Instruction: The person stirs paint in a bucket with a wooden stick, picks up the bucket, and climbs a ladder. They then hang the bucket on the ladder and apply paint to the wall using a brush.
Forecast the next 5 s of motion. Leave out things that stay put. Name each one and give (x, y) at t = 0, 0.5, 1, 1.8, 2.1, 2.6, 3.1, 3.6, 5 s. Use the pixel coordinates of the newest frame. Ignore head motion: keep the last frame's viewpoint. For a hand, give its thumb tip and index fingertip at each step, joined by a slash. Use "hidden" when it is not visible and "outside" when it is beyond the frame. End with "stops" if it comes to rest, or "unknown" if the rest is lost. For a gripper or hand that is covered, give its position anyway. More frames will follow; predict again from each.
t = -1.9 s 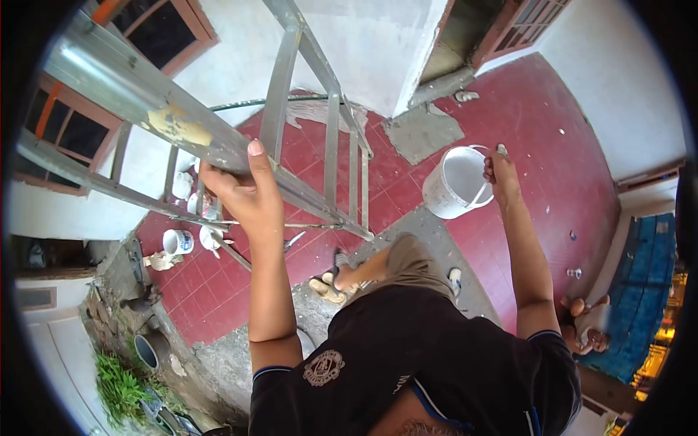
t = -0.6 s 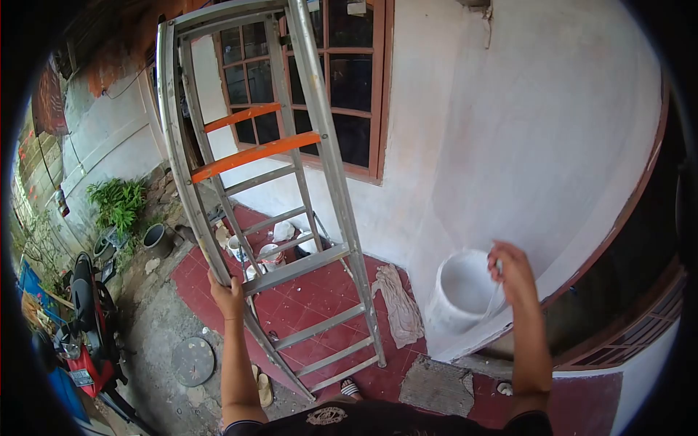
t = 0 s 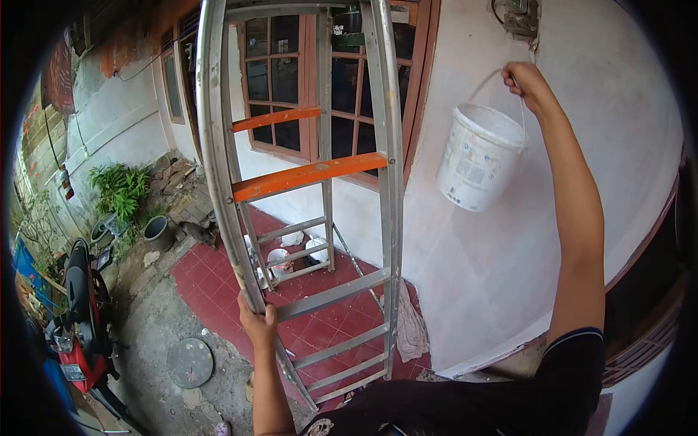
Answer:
white plastic paint bucket with handle: (479, 158) (443, 92) (425, 65) (424, 59) (423, 60) (423, 57) (425, 58) (425, 59) (425, 67)
aluminium stepladder with orange rungs: (311, 213) (304, 199) (303, 200) (307, 196) (308, 194) (309, 190) (311, 190) (310, 190) (310, 217)
right hand: (505, 65)/(505, 72) outside outside outside outside outside outside outside outside

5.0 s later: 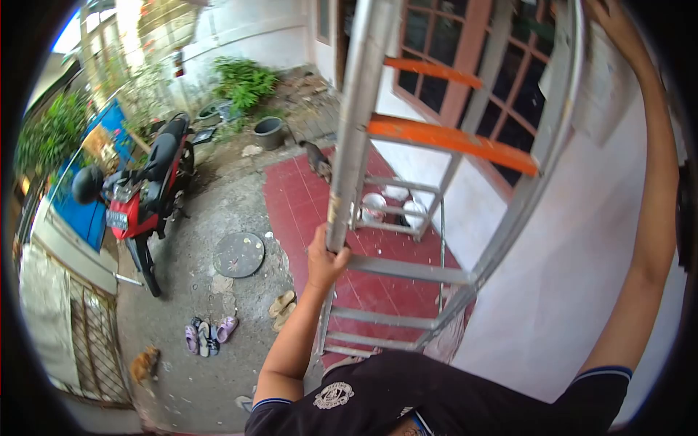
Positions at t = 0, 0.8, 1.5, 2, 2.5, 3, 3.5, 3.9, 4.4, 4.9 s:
white plastic paint bucket with handle: (594, 87) hidden hidden hidden hidden hidden (650, 117) stops
aluminium stepladder with orange rungs: (425, 180) (432, 233) (427, 240) (435, 226) (446, 222) (459, 205) (509, 204) (507, 215) stops
left hand: (345, 245)/(336, 225) (345, 213)/(357, 228) (342, 229)/(348, 228) (350, 219)/(355, 223) (360, 218)/(366, 225) (373, 215)/(378, 225) (395, 276)/(383, 249) (318, 360)/(315, 357) (320, 366)/(315, 364) (352, 375)/(346, 375)

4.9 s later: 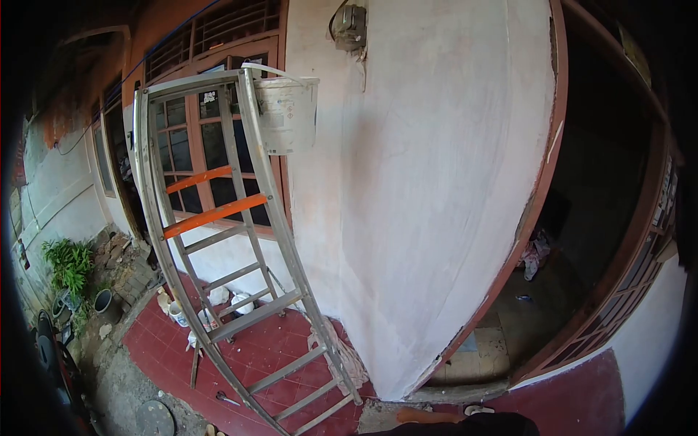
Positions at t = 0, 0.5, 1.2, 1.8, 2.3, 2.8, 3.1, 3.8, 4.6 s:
aluminium stepladder with orange rungs: (229, 251) (229, 251) (229, 251) (235, 271) (246, 304) (257, 311) (242, 267) (243, 257) (251, 268)
left hand: (269, 430)/(268, 434) outside (210, 343)/(187, 340) (207, 328)/(195, 324) (208, 327)/(198, 324) stops
right hand: (393, 416)/(395, 416) (396, 413)/(398, 411) (310, 273)/(316, 265) (311, 261)/(295, 277) (313, 265)/(298, 284) (315, 266)/(299, 284) (320, 265)/(303, 280) (321, 264)/(307, 281) (332, 348)/(340, 339)

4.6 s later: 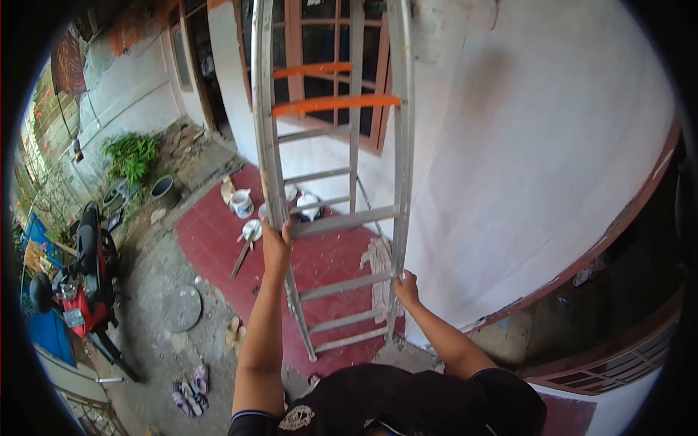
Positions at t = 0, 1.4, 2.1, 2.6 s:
aluminium stepladder with orange rungs: (338, 169) (318, 186) stops
left hand: (285, 220)/(272, 214) (226, 309)/(226, 314) (211, 306)/(210, 312) (200, 268)/(194, 274)
right hand: (395, 273)/(405, 267) (348, 333)/(351, 337) (297, 335)/(302, 340) (262, 297)/(266, 303)

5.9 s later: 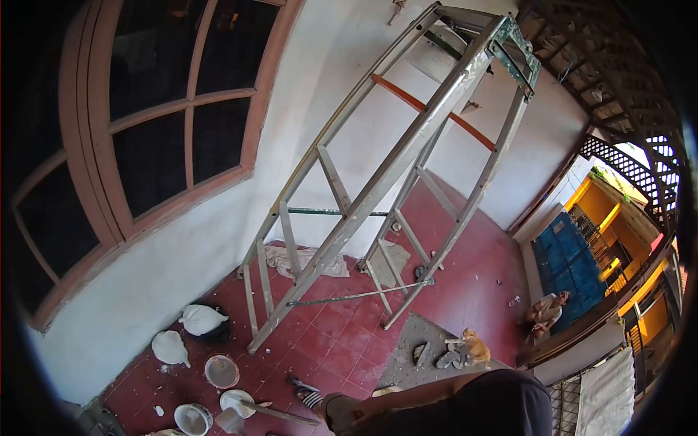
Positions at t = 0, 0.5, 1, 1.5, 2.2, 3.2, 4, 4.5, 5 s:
wide paintbrush: hidden (226, 427) (257, 396) (260, 246) (401, 27) hidden hidden hidden (501, 12)

